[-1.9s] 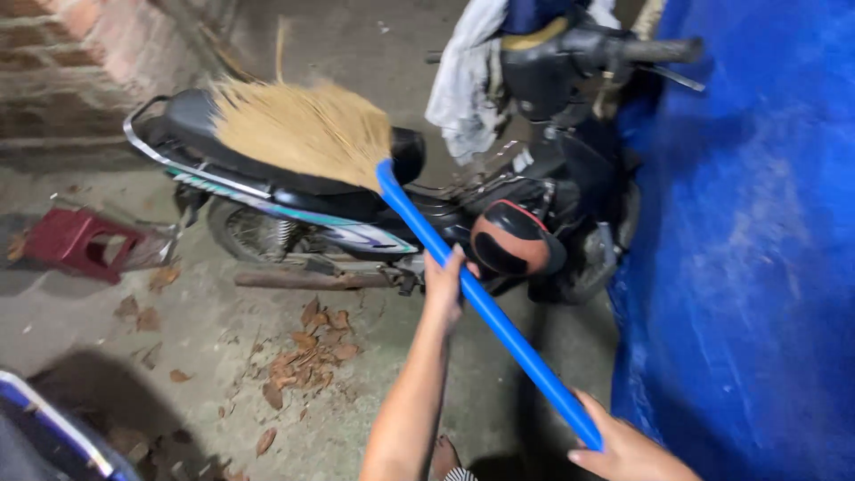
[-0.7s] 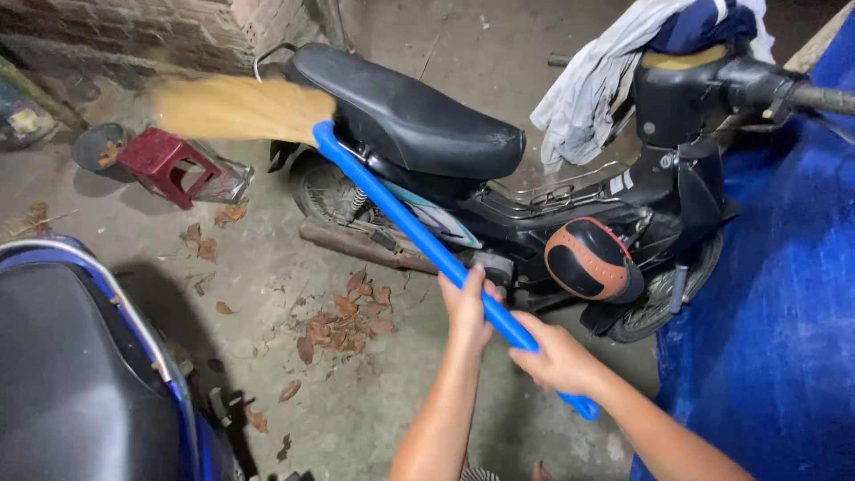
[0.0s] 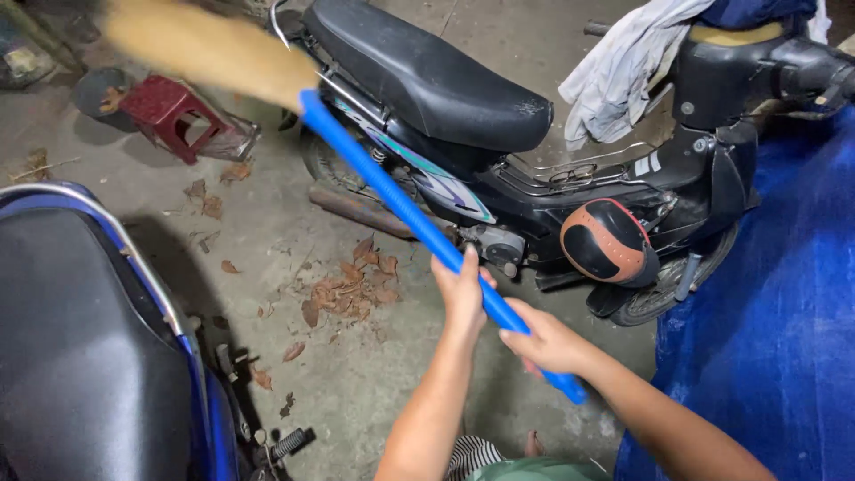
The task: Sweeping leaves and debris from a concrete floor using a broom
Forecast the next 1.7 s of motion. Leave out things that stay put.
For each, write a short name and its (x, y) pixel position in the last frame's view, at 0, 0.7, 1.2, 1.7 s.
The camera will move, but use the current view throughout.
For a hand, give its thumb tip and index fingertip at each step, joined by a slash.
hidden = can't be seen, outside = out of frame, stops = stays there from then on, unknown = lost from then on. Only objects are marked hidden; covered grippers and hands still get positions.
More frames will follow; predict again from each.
straw broom with blue handle: (354, 155) (428, 208) (431, 251) (427, 320)
left hand: (471, 249)/(449, 250) (508, 293)/(498, 295) (529, 335)/(518, 336) (518, 368)/(513, 376)
right hand: (507, 339)/(494, 310) (536, 377)/(523, 337) (564, 421)/(547, 373) (567, 439)/(543, 403)

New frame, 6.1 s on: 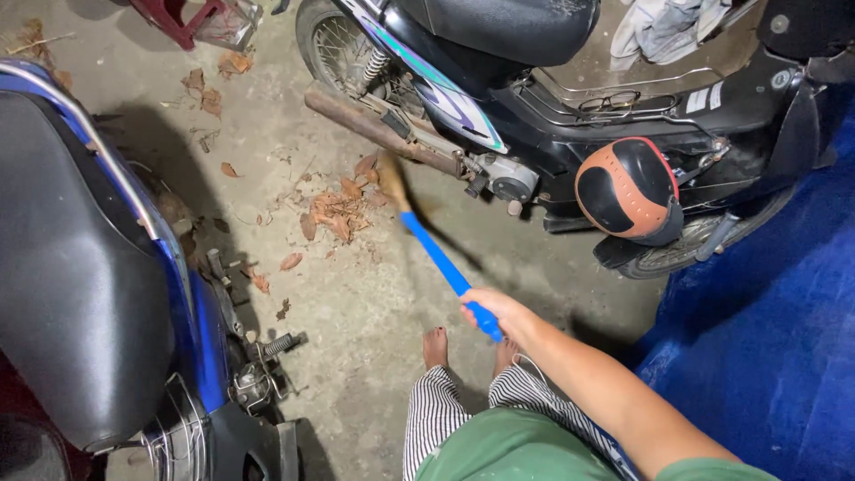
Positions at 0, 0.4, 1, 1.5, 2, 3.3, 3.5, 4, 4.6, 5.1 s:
straw broom with blue handle: (427, 244) (484, 280) (451, 276) (564, 312) (431, 245) (373, 294) (350, 264) (353, 267) (309, 347) (292, 274)
right hand: (458, 300)/(461, 301) (537, 380)/(534, 373) (528, 373)/(526, 367) (543, 340)/(550, 341) (509, 334)/(503, 327) (421, 357)/(424, 346) (408, 364)/(412, 333) (404, 321)/(402, 307) (390, 363)/(385, 347) (385, 374)/(379, 339)

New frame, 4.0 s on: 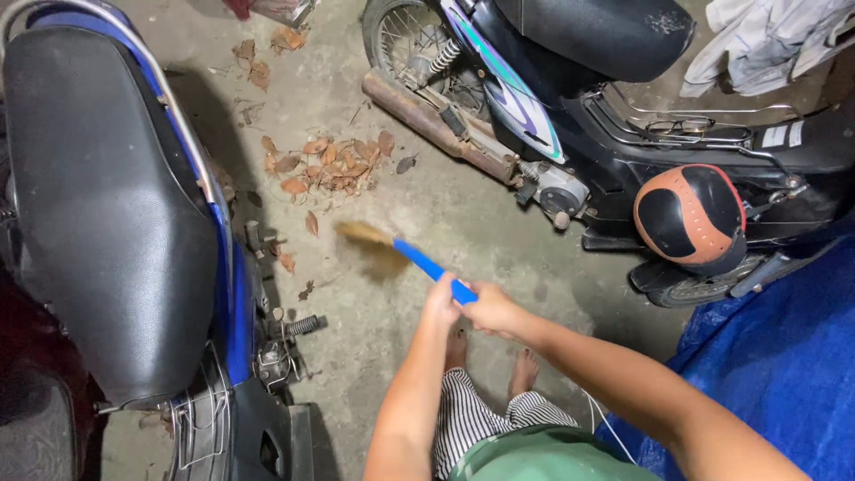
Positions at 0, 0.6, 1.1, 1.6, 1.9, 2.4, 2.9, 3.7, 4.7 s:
straw broom with blue handle: (413, 255) (361, 330) (354, 254) (399, 258) (415, 275) (492, 225) (591, 307) (690, 402) (645, 435)
left hand: (461, 274)/(462, 281) (433, 324)/(424, 329) (432, 311)/(419, 311) (460, 312)/(457, 314) (489, 336)/(473, 324) (547, 337)/(544, 338) (584, 352)/(577, 356) (627, 440)/(613, 441) (617, 456)/(615, 463)
right hand: (466, 316)/(462, 302) (454, 356)/(443, 339) (452, 366)/(441, 331) (476, 354)/(470, 328) (525, 387)/(505, 355) (569, 400)/(560, 354) (563, 364)/(563, 364) outside outside

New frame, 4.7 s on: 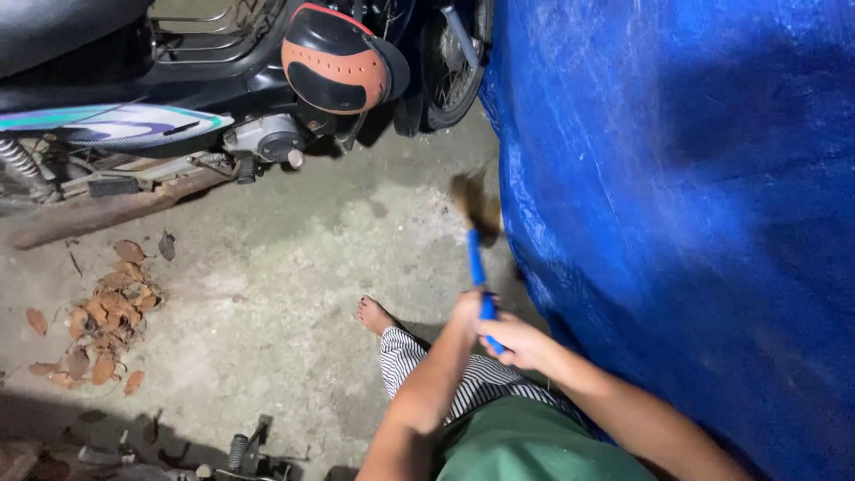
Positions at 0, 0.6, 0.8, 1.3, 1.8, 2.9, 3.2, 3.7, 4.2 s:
straw broom with blue handle: (476, 258) (444, 269) (477, 272) (350, 320) (359, 281) (258, 234) (234, 249) (211, 332) (389, 277)
left hand: (488, 284)/(491, 290) (530, 316)/(524, 313) (507, 310)/(504, 312) (445, 319)/(437, 325) (412, 300)/(411, 302) (336, 251)/(334, 255) (349, 248)/(349, 252) (333, 297)/(336, 300) (429, 304)/(428, 308)
right hand: (476, 324)/(483, 330) (566, 382)/(555, 371) (507, 373)/(507, 369) (490, 377)/(480, 364) (417, 360)/(412, 353) (329, 297)/(328, 286) (359, 293)/(354, 273) (360, 347)/(354, 316) (408, 380)/(412, 354)

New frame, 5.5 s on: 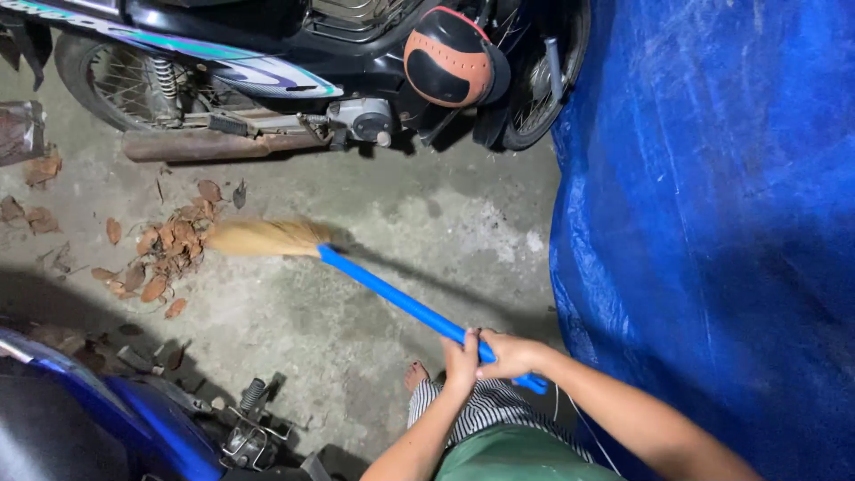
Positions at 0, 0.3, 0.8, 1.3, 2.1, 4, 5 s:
straw broom with blue handle: (366, 278) (431, 234) (490, 211) (417, 220) (430, 268) (526, 278) (382, 241)
left hand: (470, 332)/(463, 333) (508, 320)/(487, 307) (441, 299)/(439, 302) (482, 294)/(480, 296) (473, 336)/(469, 338) (470, 417)/(471, 429) (429, 269)/(426, 270)
right hand: (479, 375)/(484, 344) (522, 344)/(522, 332) (468, 274)/(467, 275) (488, 329)/(480, 304) (493, 404)/(481, 378) (539, 366)/(536, 358) (473, 318)/(462, 295)

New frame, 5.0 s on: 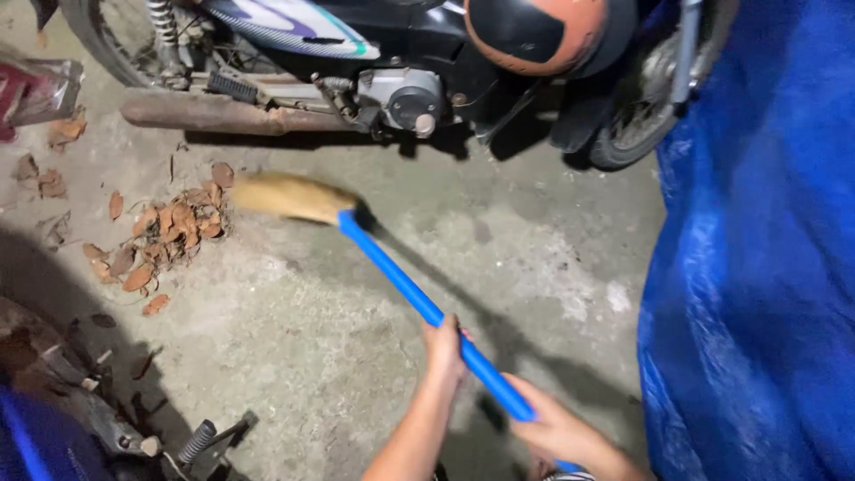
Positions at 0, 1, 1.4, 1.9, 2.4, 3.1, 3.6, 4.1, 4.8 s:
straw broom with blue handle: (386, 266) (379, 264) (381, 259) (365, 285) (502, 255) (419, 214) (428, 223) (368, 266) (440, 250)
left hand: (454, 319)/(448, 319) (413, 290)/(411, 293) (451, 307)/(448, 306) (459, 330)/(454, 329) (523, 329)/(517, 318) (419, 277)/(424, 281) (449, 277)/(434, 260) (471, 338)/(459, 340) (516, 343)/(501, 339)
right hand: (512, 424)/(499, 376) (451, 380)/(432, 342) (501, 396)/(494, 354) (530, 408)/(513, 364) (576, 426)/(576, 390) (447, 295)/(446, 274) (429, 313)/(432, 292) (498, 409)/(490, 373) (523, 414)/(520, 376)

